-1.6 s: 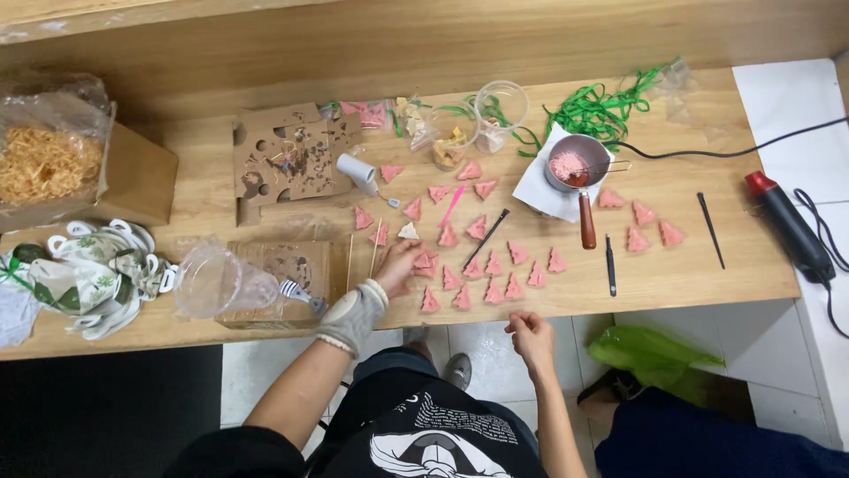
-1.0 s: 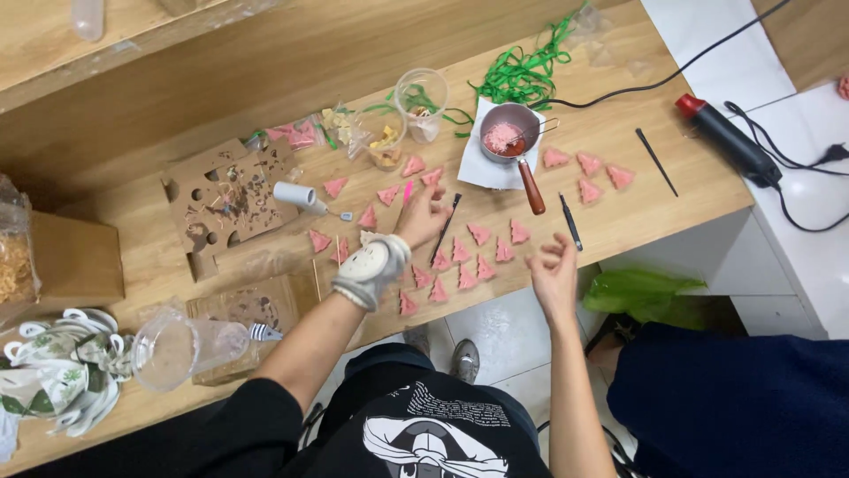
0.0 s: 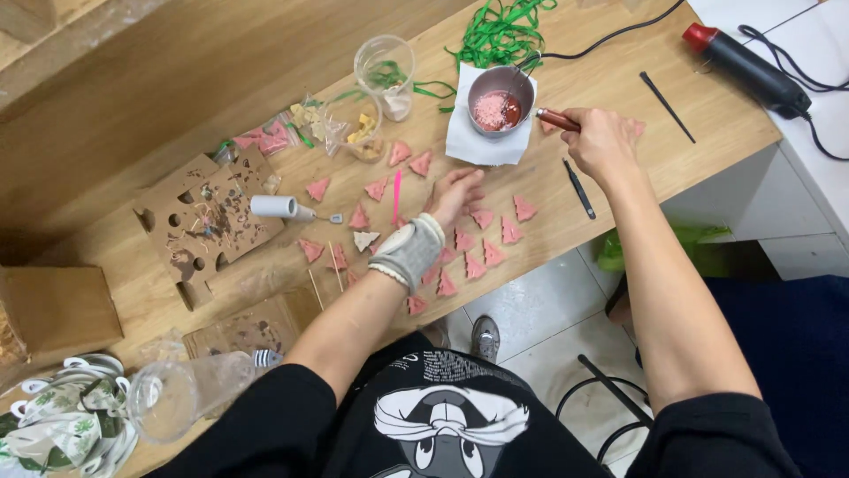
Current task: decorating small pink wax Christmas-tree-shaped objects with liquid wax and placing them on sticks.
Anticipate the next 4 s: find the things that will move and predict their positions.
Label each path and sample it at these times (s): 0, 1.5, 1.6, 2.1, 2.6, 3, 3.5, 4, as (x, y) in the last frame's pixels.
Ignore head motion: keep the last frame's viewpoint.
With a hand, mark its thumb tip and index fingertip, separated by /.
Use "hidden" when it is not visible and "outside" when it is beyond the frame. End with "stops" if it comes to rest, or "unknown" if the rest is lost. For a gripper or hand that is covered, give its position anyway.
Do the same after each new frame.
small metal saucepan with wooden handle: (501, 101) (529, 108) (530, 109) (526, 104) (516, 124) (534, 144) (569, 120) (569, 128)
white paper tissue: (475, 138) (475, 138) (475, 138) (475, 138) (475, 138) (485, 163) (455, 167) (515, 256)
left hand: (470, 169)/(468, 168) (503, 166)/(511, 169) (505, 167)/(511, 170) (500, 159)/(515, 166) (435, 180)/(436, 178) (473, 168)/(465, 174) (417, 191)/(416, 181) (502, 246)/(503, 235)
right hand: (564, 137)/(548, 126) (538, 135)/(560, 120) (539, 134)/(560, 121) (544, 129)/(559, 119) (552, 167)/(561, 134) (550, 196)/(558, 180) (581, 182)/(586, 179) (561, 188)/(559, 192)

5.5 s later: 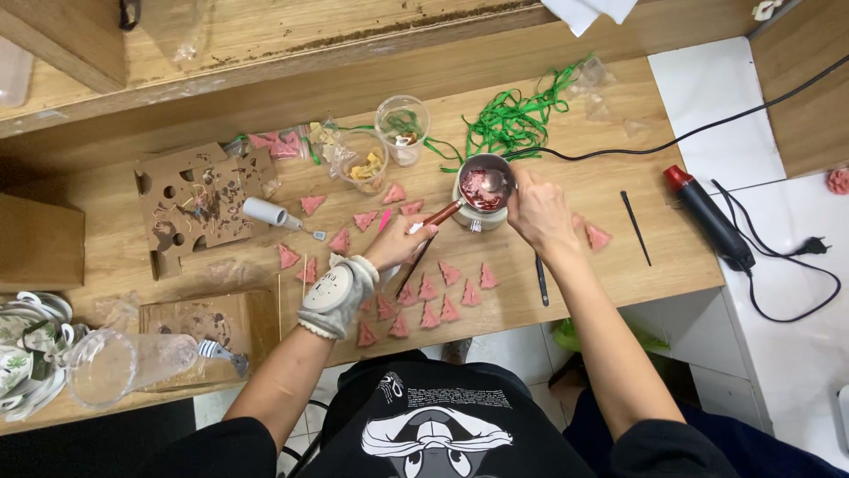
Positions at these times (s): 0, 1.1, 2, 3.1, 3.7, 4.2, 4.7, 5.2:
small metal saucepan with wooden handle: (486, 183) (474, 168) (480, 161) (486, 157) stops
white paper tissue: (393, 268) (378, 245) (378, 235) (381, 234) (377, 227) (378, 230) (385, 232) (385, 234)
wire-handled metal stirring spoon: (501, 187) (483, 172) (485, 186) (492, 165) (499, 186) (499, 175) stops
left hand: (436, 228)/(439, 220) (423, 220)/(429, 211) (424, 207)/(432, 201) (430, 204)/(434, 200) (429, 201)/(431, 196) (426, 204)/(430, 201) (427, 200)/(426, 188) (424, 202)/(426, 193)
right hand: (512, 189)/(513, 170) (486, 195)/(487, 184) (493, 207)/(501, 209) (500, 170)/(508, 184) (509, 203)/(515, 207) (502, 195)/(512, 203) (508, 189)/(518, 200) (500, 195)/(510, 205)

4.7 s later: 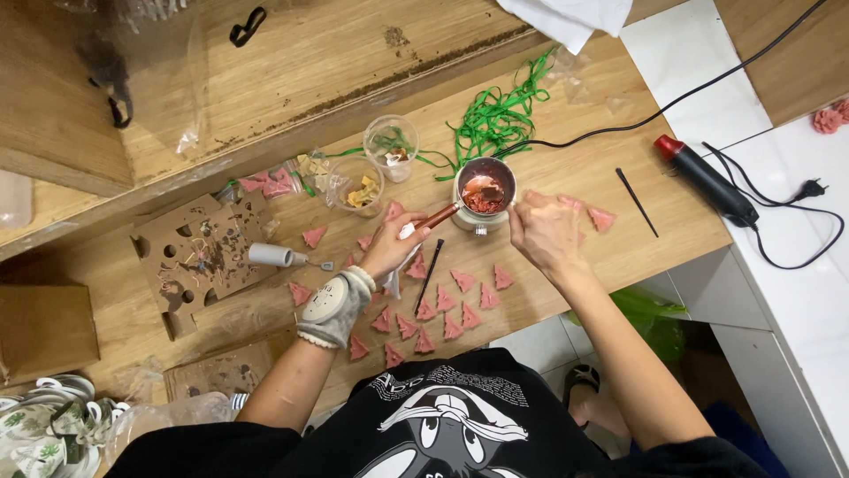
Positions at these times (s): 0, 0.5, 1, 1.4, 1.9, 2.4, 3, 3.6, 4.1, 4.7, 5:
small metal saucepan with wooden handle: (484, 187) (486, 193) (488, 192) (485, 194) (480, 192) (473, 195) (459, 218) stops
white paper tissue: (394, 279) (393, 280) (395, 281) (391, 283) (390, 279) (396, 278) (382, 333) (401, 317) (319, 375) (352, 367) (337, 394)
wire-handled metal stirring spoon: (503, 203) (499, 198) (502, 213) (492, 204) (502, 198) (495, 201) (483, 220) (467, 246) stops
left hand: (429, 230)/(425, 216) (426, 231)/(426, 221) (426, 233)/(424, 220) (428, 236)/(425, 225) (424, 236)/(424, 225) (416, 240)/(413, 225) (373, 330)/(365, 313) (348, 449)/(397, 365) (294, 387)/(288, 335) (301, 408)/(299, 348) (283, 412)/(298, 343)
right hand: (508, 209)/(520, 218) (501, 215)/(512, 223) (506, 215)/(517, 225) (497, 213)/(509, 222) (508, 206)/(517, 214) (508, 214)/(511, 214) (432, 293)/(432, 259) (389, 309)/(384, 313) (370, 407)/(321, 381) (321, 347)/(304, 293) (306, 400)/(286, 329)

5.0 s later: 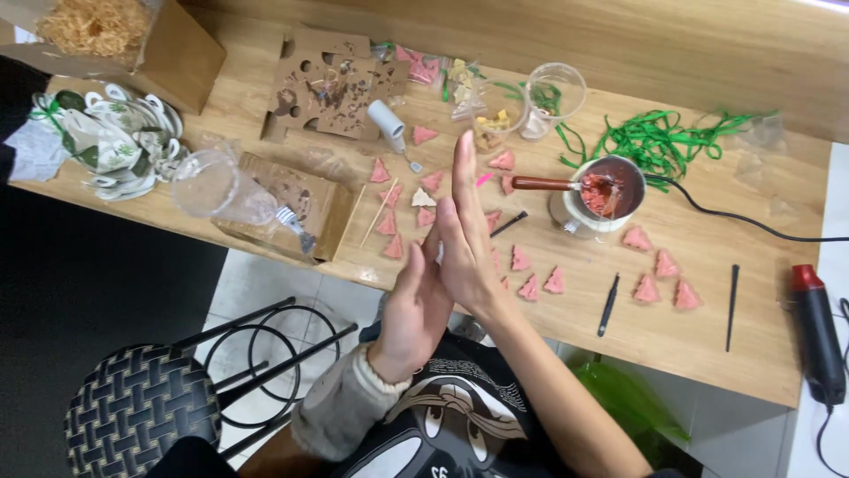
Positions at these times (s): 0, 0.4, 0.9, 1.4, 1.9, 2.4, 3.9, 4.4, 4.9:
white paper tissue: (440, 251) (382, 256) (375, 253) (387, 240) (398, 230) (407, 220) (430, 251) (437, 258) (438, 260)
left hand: (392, 233)/(427, 195) (320, 210)/(377, 171) (306, 206)/(376, 179) (307, 192)/(385, 180) (346, 178)/(397, 159) (363, 189)/(416, 183) (408, 239)/(433, 231) (415, 245)/(440, 239) (416, 248)/(440, 239)
right hand: (427, 230)/(439, 168) (377, 238)/(392, 179) (335, 208)/(377, 147) (339, 211)/(379, 158) (367, 207)/(404, 166) (449, 210)/(478, 171) unknown

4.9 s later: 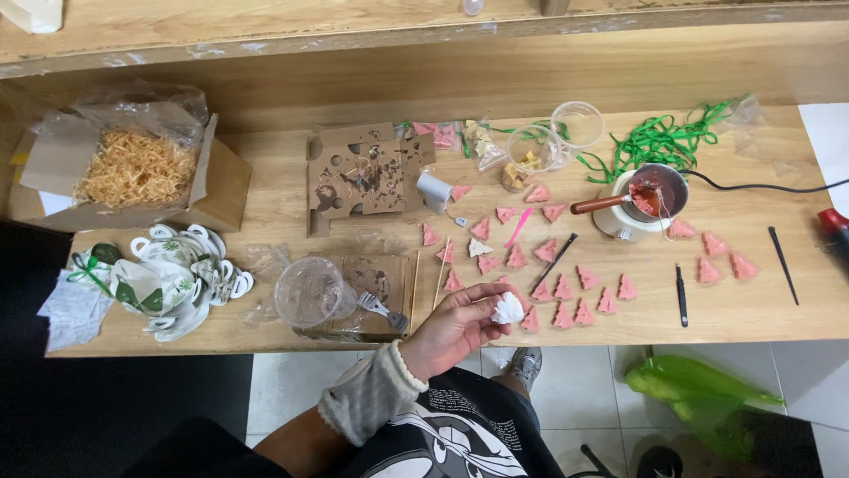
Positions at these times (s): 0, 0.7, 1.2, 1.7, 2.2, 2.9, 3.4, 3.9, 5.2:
white paper tissue: (508, 309) (547, 308) (648, 303) (668, 274) stops
pink wax tree: (707, 272) (707, 272) (707, 272) (706, 279) (599, 317) (526, 319) (500, 326) (471, 341) (474, 323)
pink wax tree: (743, 267) (743, 267) (743, 267) (743, 267) (736, 284) (646, 287) (585, 275) stops
pink wax tree: (681, 228) (681, 228) (681, 228) (681, 228) (681, 228) (681, 228) (674, 243) hidden (516, 284)
left hand: (491, 304)/(509, 290) (524, 301)/(537, 294) (639, 298)/(640, 292) (652, 293)/(640, 280) (583, 301)/(595, 302) (508, 304)/(519, 301) (482, 311)/(497, 311) (451, 330)/(462, 322) (459, 304)/(473, 306)
right hand: (723, 462)/(709, 428) (687, 302)/(723, 291) (695, 290)/(719, 280) (694, 285)/(709, 274) (702, 294)/(727, 275) (640, 287)/(650, 281) (661, 267)/(672, 254) (657, 246)/(661, 234) (540, 291)/(549, 272)

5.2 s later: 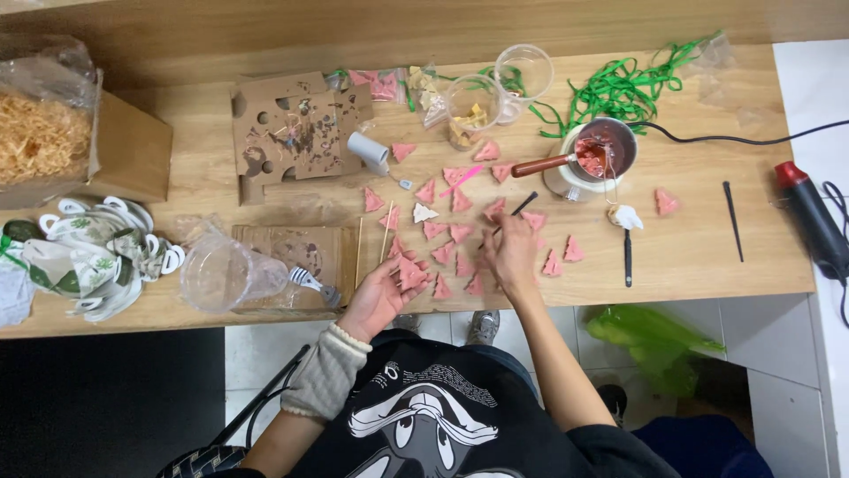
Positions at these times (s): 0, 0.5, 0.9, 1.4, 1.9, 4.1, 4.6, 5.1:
pink wax tree: (411, 275) (445, 274) (438, 284) (403, 291) (388, 292) (433, 254) stops
pink wax tree: (666, 202) (657, 207) (666, 202) (508, 256) hidden hidden hidden hidden
left hand: (396, 256)/(413, 258) (431, 256)/(450, 256) (421, 269)/(437, 269) (384, 278)/(400, 277) (370, 277)/(388, 274) (418, 234)/(434, 232) stops
right hand: (487, 238)/(496, 218) (648, 216)/(682, 198) (658, 199)/(671, 207) (508, 260)/(514, 252) (422, 253)/(437, 234) unknown

